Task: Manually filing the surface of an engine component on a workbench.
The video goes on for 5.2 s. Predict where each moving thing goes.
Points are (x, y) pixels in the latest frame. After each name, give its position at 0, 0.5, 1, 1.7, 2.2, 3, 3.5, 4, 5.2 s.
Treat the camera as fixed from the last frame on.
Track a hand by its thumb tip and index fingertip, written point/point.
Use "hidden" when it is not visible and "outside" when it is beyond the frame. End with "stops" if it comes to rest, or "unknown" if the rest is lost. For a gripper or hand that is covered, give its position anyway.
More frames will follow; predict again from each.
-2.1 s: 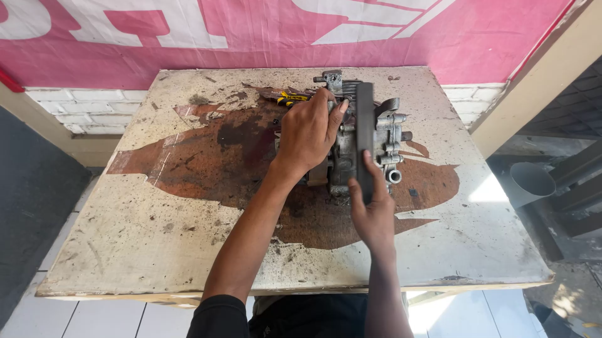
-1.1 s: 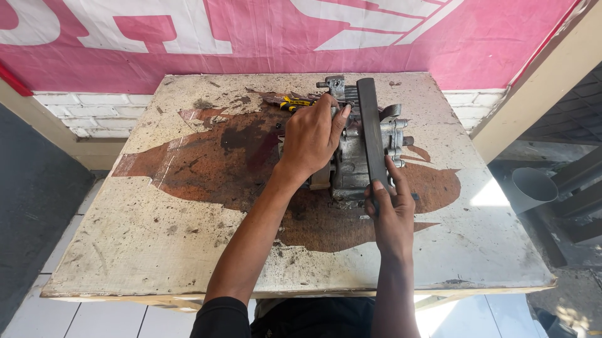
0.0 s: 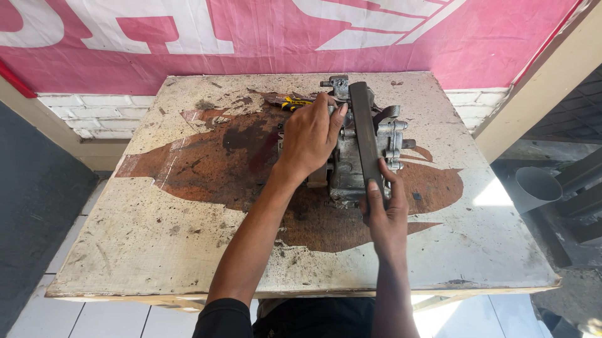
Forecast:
left hand: (341, 106)/(334, 108) (342, 106)/(332, 108) (340, 107)/(331, 109) (341, 114)/(323, 105) (340, 112)/(331, 106) (340, 116)/(331, 105) stops

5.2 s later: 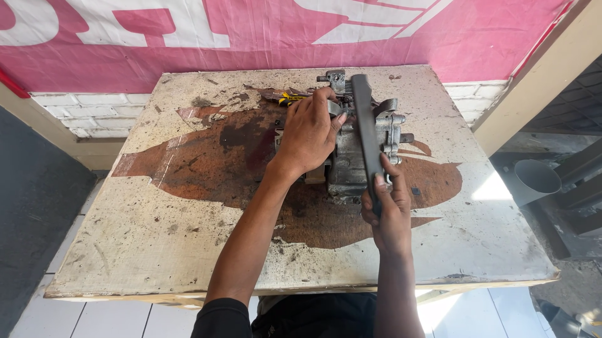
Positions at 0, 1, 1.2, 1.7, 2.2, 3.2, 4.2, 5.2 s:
left hand: (341, 114)/(332, 99) (341, 116)/(331, 101) (341, 116)/(332, 100) (341, 116)/(331, 100) (341, 115)/(332, 100) (340, 114)/(332, 99) (339, 140)/(332, 101) (341, 134)/(333, 99)

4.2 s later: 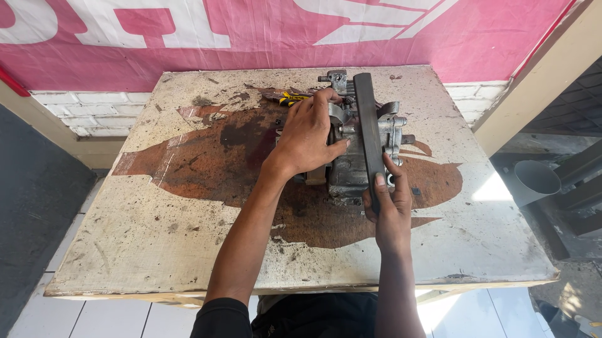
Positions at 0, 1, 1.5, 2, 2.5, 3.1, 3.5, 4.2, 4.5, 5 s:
left hand: (341, 140)/(335, 100) (343, 134)/(335, 98) (343, 133)/(335, 99) (344, 135)/(335, 98) (344, 135)/(335, 99) (345, 134)/(337, 99) (345, 136)/(335, 99) (344, 134)/(336, 99) (343, 134)/(335, 97) (355, 127)/(334, 97)

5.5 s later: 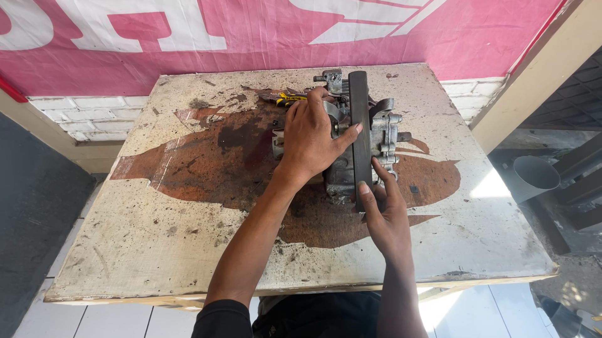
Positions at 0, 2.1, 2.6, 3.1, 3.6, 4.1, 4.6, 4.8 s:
left hand: (355, 129)/(326, 95) (361, 118)/(325, 89) (361, 113)/(324, 86) (363, 116)/(328, 89) (359, 120)/(323, 91) (342, 137)/(330, 95) (340, 139)/(329, 98) (340, 143)/(329, 98)

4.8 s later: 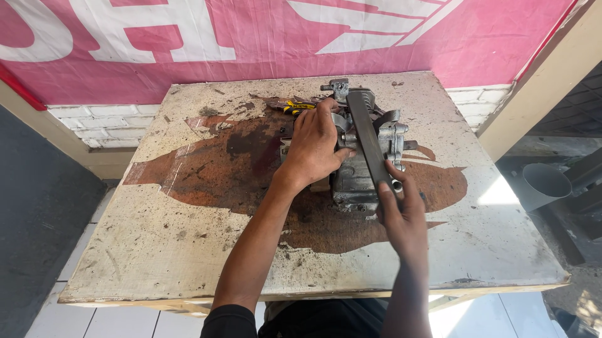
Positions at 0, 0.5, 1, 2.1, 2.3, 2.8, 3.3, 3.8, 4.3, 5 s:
long dark flat metal file: (372, 151) (379, 158) (377, 149) (369, 155) (369, 166) (370, 162) (372, 168) (372, 172) (377, 155) (374, 183)
right hand: (385, 186)/(385, 163) (387, 191)/(393, 167) (384, 182)/(389, 156) (372, 187)/(373, 162) (373, 197)/(371, 172) (371, 197)/(376, 174) (377, 202)/(379, 180) (378, 209)/(379, 182) (381, 188)/(396, 159) (378, 216)/(382, 178)

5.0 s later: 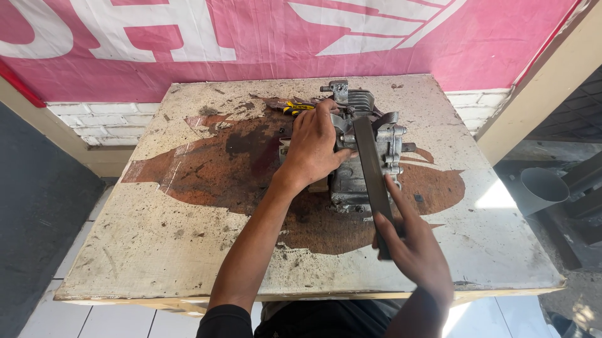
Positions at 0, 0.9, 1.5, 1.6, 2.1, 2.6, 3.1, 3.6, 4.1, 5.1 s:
long dark flat metal file: (374, 184) (375, 188) (379, 187) (377, 181) (369, 162) (371, 152) (371, 136) (369, 135) (369, 130) (358, 138)
left hand: (350, 155)/(335, 108) (350, 156)/(335, 109) (349, 152)/(337, 109) (350, 152)/(338, 109) (349, 151)/(336, 110) (349, 151)/(338, 109) (350, 154)/(341, 108) (348, 153)/(341, 107) (345, 152)/(337, 107) (326, 101)/(327, 114)
right hand: (378, 217)/(382, 179) (381, 247)/(374, 200) (415, 232)/(374, 208) (416, 225)/(375, 202) (369, 203)/(364, 187) (355, 186)/(375, 155) (361, 165)/(370, 142) (358, 158)/(370, 142) (359, 153)/(377, 119) (357, 154)/(365, 128)

